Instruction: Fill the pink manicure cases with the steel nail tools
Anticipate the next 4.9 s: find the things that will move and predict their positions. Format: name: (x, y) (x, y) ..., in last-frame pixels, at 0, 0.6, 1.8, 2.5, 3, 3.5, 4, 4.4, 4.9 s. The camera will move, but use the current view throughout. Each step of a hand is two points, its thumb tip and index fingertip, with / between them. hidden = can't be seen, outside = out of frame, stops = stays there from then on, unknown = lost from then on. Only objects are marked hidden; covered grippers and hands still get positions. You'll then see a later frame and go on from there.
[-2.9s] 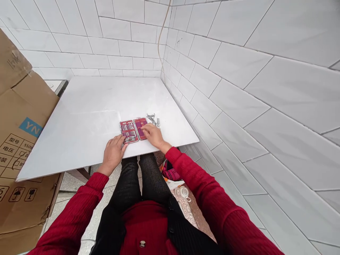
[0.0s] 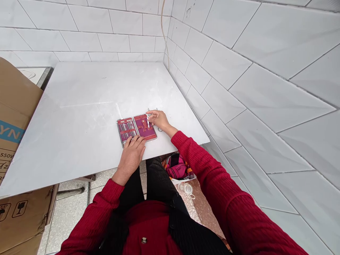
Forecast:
steel nail clipper: (148, 121) (149, 121) (151, 121) (148, 121) (147, 121) (149, 120) (151, 116) (153, 117) (156, 116)
left hand: (144, 146)/(148, 141) (142, 138)/(145, 135) (145, 139)/(147, 138) (145, 145)/(149, 142) stops
right hand: (146, 120)/(145, 114) (145, 122)/(144, 115) (147, 115)/(150, 114) (146, 116)/(146, 115) (151, 116)/(144, 117) (152, 121)/(146, 121) (154, 116)/(151, 115) (156, 118)/(155, 121) (164, 117)/(159, 117)

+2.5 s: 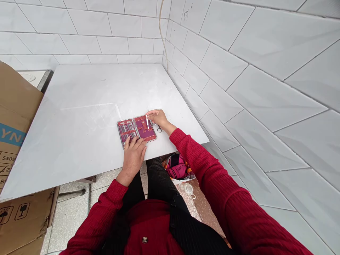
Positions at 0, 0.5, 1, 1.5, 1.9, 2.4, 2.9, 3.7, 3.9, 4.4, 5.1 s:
steel nail clipper: (147, 122) (147, 122) (148, 121) (151, 117) (152, 118) (155, 117) (155, 117) hidden hidden hidden hidden
thin steel nail tool: hidden hidden hidden hidden hidden hidden (162, 115) (149, 116) (147, 118) stops
right hand: (145, 117)/(145, 116) (150, 117)/(144, 118) (151, 122)/(145, 122) (153, 117)/(150, 116) (155, 119)/(154, 122) (164, 118)/(158, 118) (166, 115)/(163, 116) (146, 111)/(147, 114) (145, 112)/(146, 117) stops

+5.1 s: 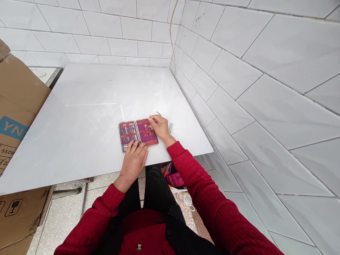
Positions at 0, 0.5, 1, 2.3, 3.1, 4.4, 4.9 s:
left hand: (146, 152)/(149, 147) (147, 152)/(149, 147) (146, 152)/(150, 147) (146, 152)/(150, 147) (146, 153)/(150, 147) (146, 152)/(150, 147) (137, 148)/(140, 143)
right hand: (148, 117)/(148, 122) (151, 115)/(151, 119) (149, 118)/(152, 117) (149, 121)/(148, 121) (149, 123)/(147, 124) (163, 116)/(163, 121) (164, 116)/(164, 120)

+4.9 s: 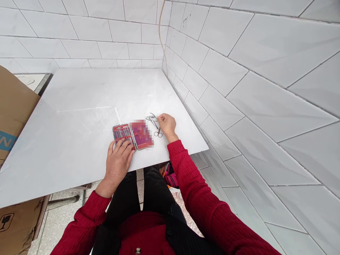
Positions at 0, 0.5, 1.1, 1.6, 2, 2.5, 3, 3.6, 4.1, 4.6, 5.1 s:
steel nail clipper: (155, 123) (154, 121) (157, 123) (159, 124) (149, 127) (145, 126) (146, 128) stops
left hand: (132, 151)/(135, 146) (139, 153)/(143, 148) (139, 154)/(144, 148) (139, 154)/(144, 148) (139, 154)/(144, 148) (139, 154)/(143, 149) (140, 154)/(143, 148) (140, 154)/(144, 148) (140, 153)/(143, 148) (139, 154)/(144, 148) (125, 153)/(127, 148)
right hand: (158, 117)/(158, 121) (155, 121)/(155, 124) (158, 122)/(158, 124) (156, 124)/(161, 124) (145, 127)/(151, 127) (141, 125)/(146, 125) (143, 127)/(145, 126) (143, 122)/(141, 123) (146, 124)/(144, 126) (153, 123)/(152, 124) (162, 126)/(161, 128)

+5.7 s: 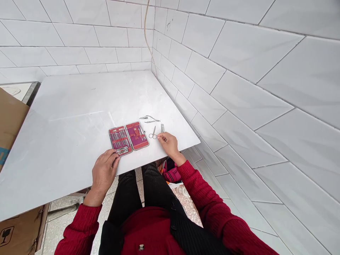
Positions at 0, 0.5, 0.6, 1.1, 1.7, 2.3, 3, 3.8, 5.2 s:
steel cuticle nipper: (148, 118) (148, 118) (148, 118) (148, 118) (148, 118) (147, 117) (137, 122) (133, 122) (134, 132)
steel tweezers: (150, 122) (150, 122) (150, 122) (150, 122) (150, 122) (150, 122) hidden hidden (143, 117)
left hand: (119, 158)/(120, 156) (119, 159)/(120, 158) (119, 159)/(120, 158) (119, 159)/(120, 159) (120, 159)/(121, 159) (119, 158)/(121, 158) (132, 127)/(134, 131) (135, 132)/(137, 134) (129, 134)/(132, 132)
right hand: (159, 137)/(157, 139) (158, 138)/(156, 140) (158, 138)/(157, 140) (158, 139)/(157, 140) (159, 122)/(161, 121) (153, 119)/(153, 119) (142, 122)/(139, 121) (137, 120)/(132, 113) (148, 117)/(144, 118)

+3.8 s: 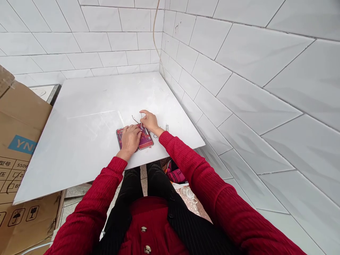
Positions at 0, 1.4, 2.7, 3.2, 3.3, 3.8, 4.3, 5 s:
steel cuticle nipper: (139, 123) (139, 132) (139, 132) (139, 132) (139, 132) hidden hidden hidden
steel tweezers: hidden (149, 118) (148, 121) (148, 122) (148, 122) (140, 122) (139, 125) (139, 127)
left hand: (140, 131)/(143, 133) (135, 133)/(138, 132) (135, 140)/(138, 139) (136, 137)/(140, 135) (137, 137)/(140, 134) stops
right hand: (143, 121)/(139, 113) (153, 118)/(150, 118) (150, 123)/(149, 120) (151, 124)/(150, 121) (151, 122)/(151, 121) (144, 124)/(142, 123) (141, 126)/(140, 124) (140, 125)/(140, 127)

